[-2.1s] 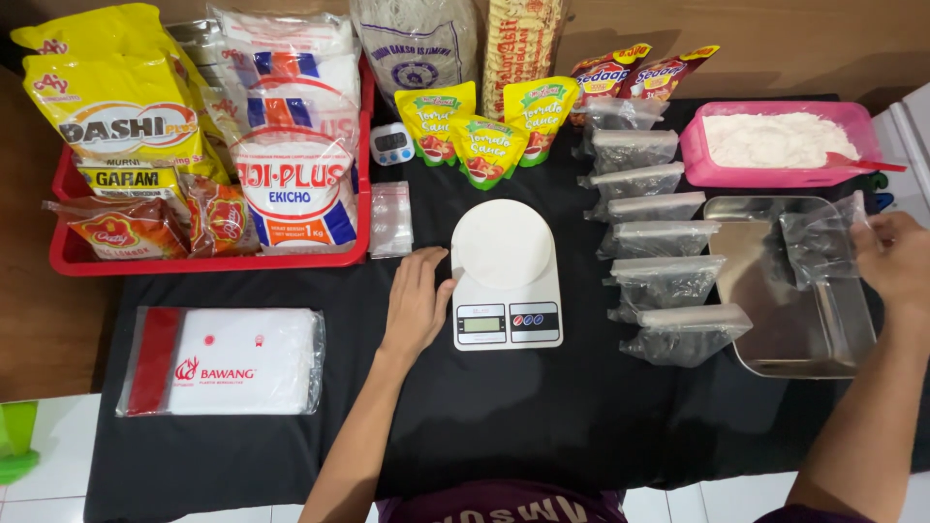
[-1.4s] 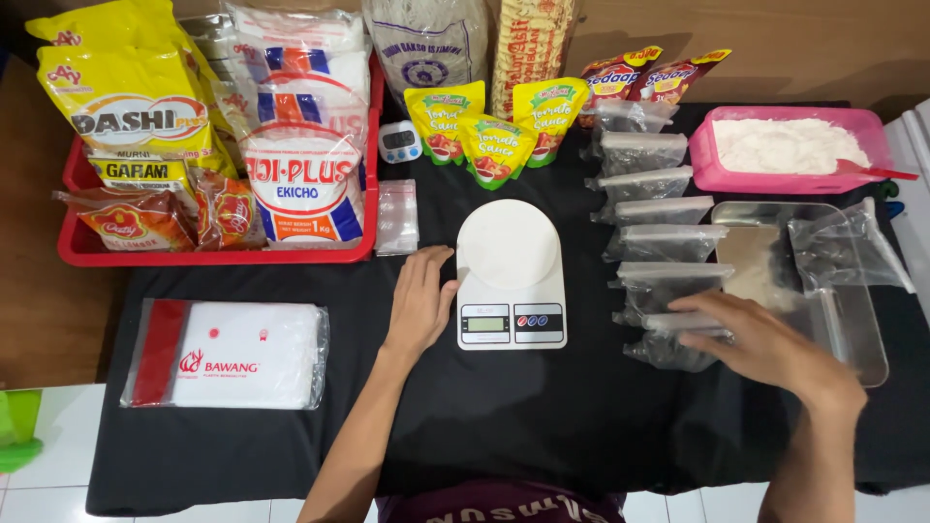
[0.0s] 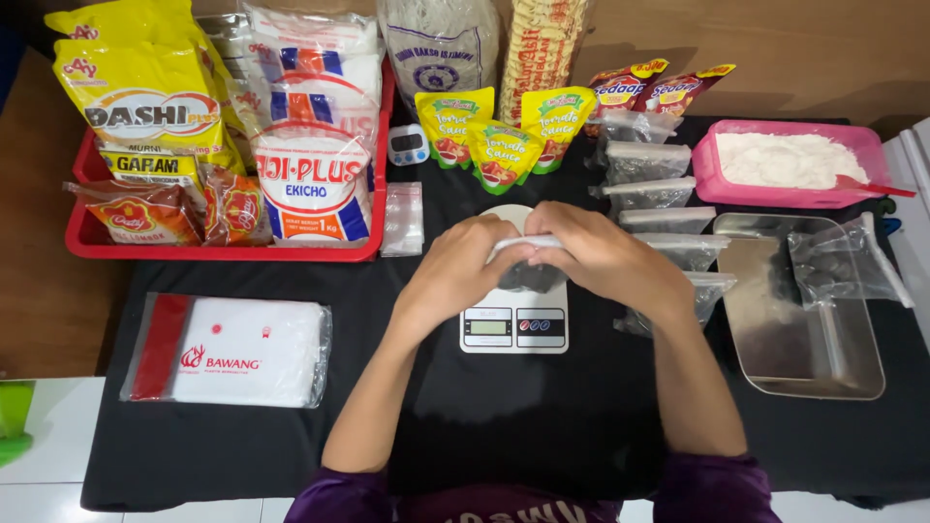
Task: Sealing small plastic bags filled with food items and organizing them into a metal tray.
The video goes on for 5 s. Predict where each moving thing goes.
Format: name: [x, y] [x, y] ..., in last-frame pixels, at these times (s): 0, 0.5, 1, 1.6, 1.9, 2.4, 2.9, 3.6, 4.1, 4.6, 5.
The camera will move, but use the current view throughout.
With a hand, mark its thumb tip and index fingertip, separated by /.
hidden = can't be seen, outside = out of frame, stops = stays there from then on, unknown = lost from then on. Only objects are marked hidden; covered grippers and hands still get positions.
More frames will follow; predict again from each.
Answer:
left hand: [528, 254]/[517, 255] [512, 242]/[512, 235] [508, 237]/[501, 243] [499, 229]/[509, 233] [505, 257]/[502, 243] [501, 237]/[501, 239] [505, 263]/[507, 240] [495, 243]/[490, 249] [505, 260]/[504, 243] [498, 242]/[497, 254] [483, 256]/[506, 241]
right hand: [533, 260]/[534, 238] [543, 241]/[551, 245] [555, 243]/[558, 244] [583, 230]/[559, 238] [587, 240]/[553, 244] [556, 240]/[558, 253] [556, 244]/[542, 249] [549, 242]/[544, 255] [553, 244]/[530, 246] [536, 258]/[548, 261] [554, 244]/[529, 241]

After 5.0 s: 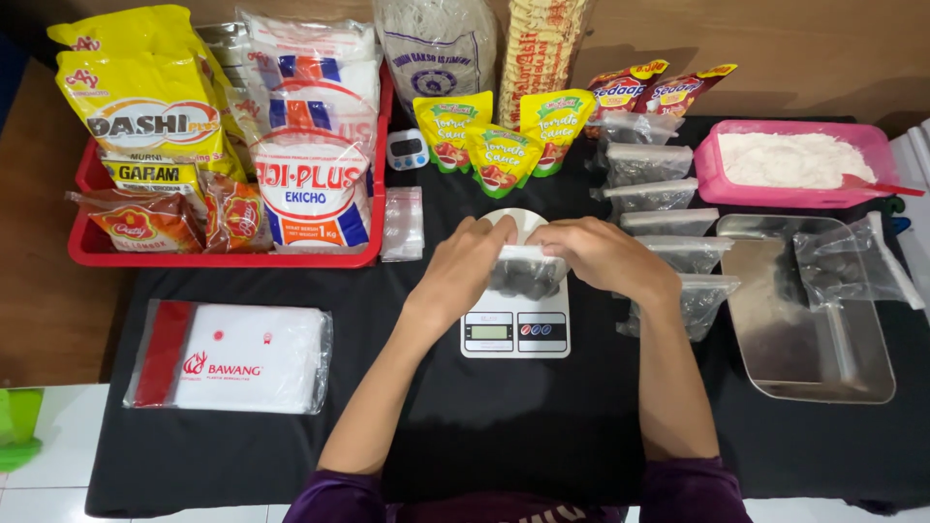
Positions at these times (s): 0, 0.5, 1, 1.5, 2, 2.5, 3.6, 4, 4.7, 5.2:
clear bag of dark food pieces: [527, 273] [534, 276] [528, 274] [565, 242] [838, 241] [800, 258] [806, 269] stops
clear bag of dark food pieces: [699, 304] [699, 304] [699, 304] [699, 304] [699, 304] [699, 304] [663, 320] [666, 325] [553, 301] [496, 274]
left hand: [485, 259]/[507, 244] [506, 263]/[513, 245] [509, 245]/[507, 241] [535, 231]/[534, 202] [460, 253]/[451, 241] [437, 257]/[433, 249] [433, 261]/[434, 257] [438, 260]/[442, 254] [560, 268]/[547, 260] [504, 241]/[504, 232]
right hand: [555, 247]/[531, 244] [560, 263]/[516, 238] [521, 262]/[540, 258] [586, 222]/[582, 238] [882, 231]/[892, 230] [838, 252]/[844, 252] [681, 312]/[671, 289] [684, 317]/[679, 302] [590, 278]/[555, 247] [540, 251]/[528, 234]

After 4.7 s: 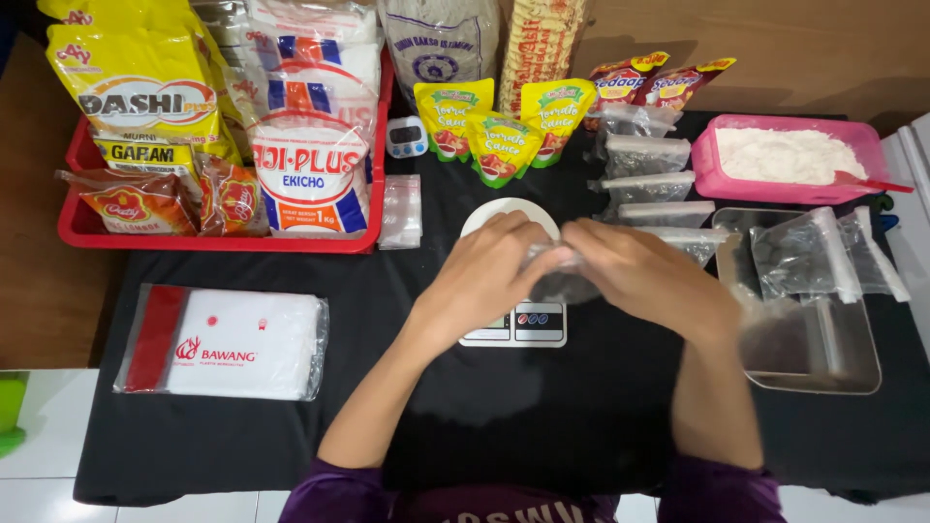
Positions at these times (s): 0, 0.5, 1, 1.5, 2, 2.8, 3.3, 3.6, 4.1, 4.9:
clear bag of dark food pieces: [561, 275] [505, 248] [513, 246] [515, 248] [524, 239] [526, 248] [516, 244] stops
left hand: [561, 254]/[547, 247] [505, 227]/[506, 218] [504, 223]/[508, 209] [505, 218]/[507, 216] [496, 204]/[510, 202] [509, 223]/[498, 222] [481, 212]/[501, 208] [499, 229]/[498, 222] [499, 219]/[498, 225] [506, 231]/[491, 231]
right hand: [589, 267]/[556, 235] [541, 239]/[529, 222] [567, 229]/[562, 212] [588, 226]/[590, 224] [602, 213]/[572, 205] [572, 231]/[572, 231] [555, 225]/[537, 215] [557, 219]/[540, 223] [542, 246]/[535, 225] [533, 245]/[537, 236]

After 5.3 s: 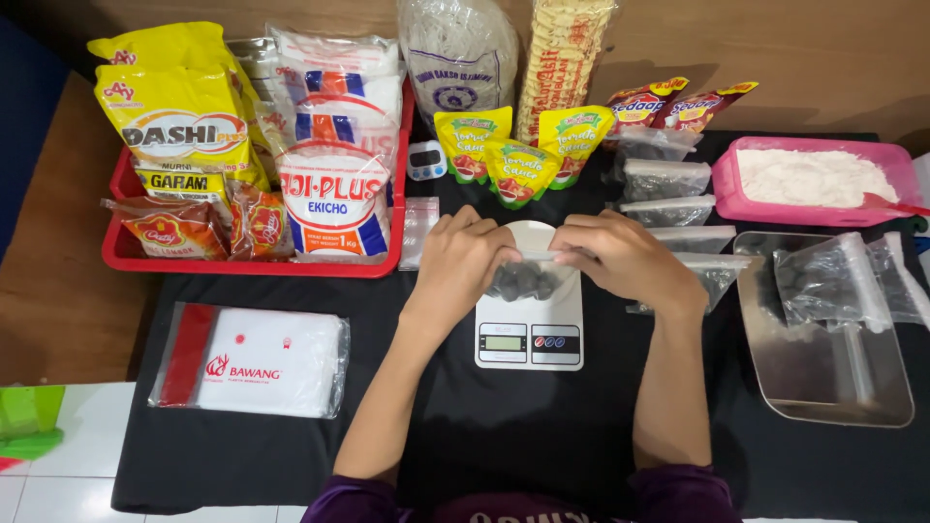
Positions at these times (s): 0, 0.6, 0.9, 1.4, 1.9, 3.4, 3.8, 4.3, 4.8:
clear bag of dark food pieces: [529, 276] [534, 275] [530, 272] [530, 268] [534, 270] [838, 277] [809, 282] [800, 275] [791, 274]
clear bag of dark food pieces: [712, 275] [712, 275] [712, 275] [712, 275] [712, 275] [712, 275] [712, 275] [712, 275] [695, 282]
left hand: [525, 250]/[505, 256] [507, 261]/[504, 249] [503, 263]/[507, 244] [512, 248]/[504, 247] [515, 249]/[504, 250] [468, 277]/[466, 271] stops
right hand: [556, 262]/[580, 262] [575, 250]/[539, 247] [567, 252]/[536, 245] [560, 252]/[553, 247] [566, 248]/[577, 256] [876, 270]/[884, 261] [835, 268]/[838, 269] [817, 266]/[829, 253] [714, 283]/[712, 255]

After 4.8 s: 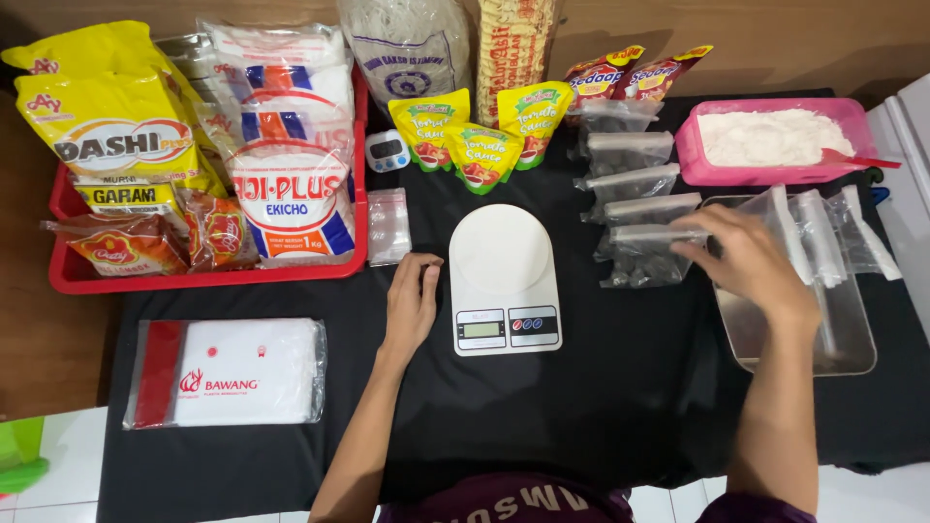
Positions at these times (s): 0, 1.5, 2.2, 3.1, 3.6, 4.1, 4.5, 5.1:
clear bag of dark food pieces: [648, 256] [472, 245] [477, 247] [493, 251] [487, 249] [494, 251] [485, 250] [486, 253]
left hand: [435, 268]/[439, 264] [484, 229]/[476, 234] [481, 241]/[483, 233] [483, 250]/[485, 234] [476, 229]/[481, 228] [486, 251]/[485, 236] [484, 238]/[482, 237] [487, 252]/[483, 238]
right hand: [679, 252]/[675, 225] [505, 245]/[498, 229] [547, 230]/[542, 231] [551, 228]/[529, 228] [544, 230]/[546, 241] [555, 225]/[527, 219] [524, 237]/[523, 239] [524, 234]/[510, 232]

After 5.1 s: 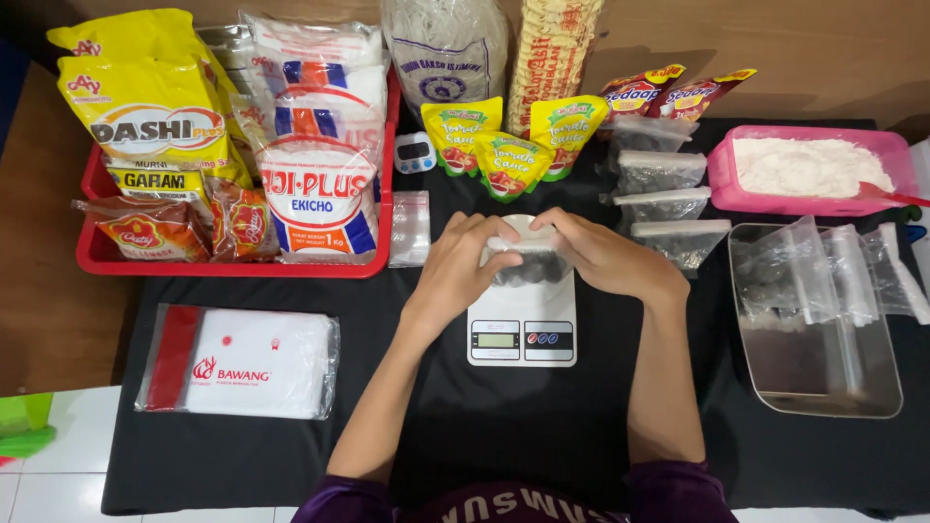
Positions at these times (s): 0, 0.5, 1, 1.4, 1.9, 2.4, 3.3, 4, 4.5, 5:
clear bag of dark food pieces: [529, 263] [531, 263] [522, 260] [517, 260] [571, 273] [835, 338] [892, 365] [882, 368] stops
clear bag of dark food pieces: [680, 241] [680, 241] [680, 241] [680, 241] [680, 241] [680, 241] [680, 241] [680, 241] [665, 257] [661, 269]
left hand: [516, 258]/[513, 243] [513, 244]/[512, 247] [504, 236]/[512, 229] [505, 238]/[509, 229] [512, 244]/[509, 231] [451, 262]/[450, 258] [468, 272]/[463, 260] stops
right hand: [555, 242]/[540, 240] [555, 247]/[557, 252] [526, 253]/[533, 247] [519, 259]/[529, 254] [584, 264]/[586, 270] [869, 334]/[886, 332] outside [908, 330]/outside [676, 244]/[676, 223] [676, 274]/[673, 249]

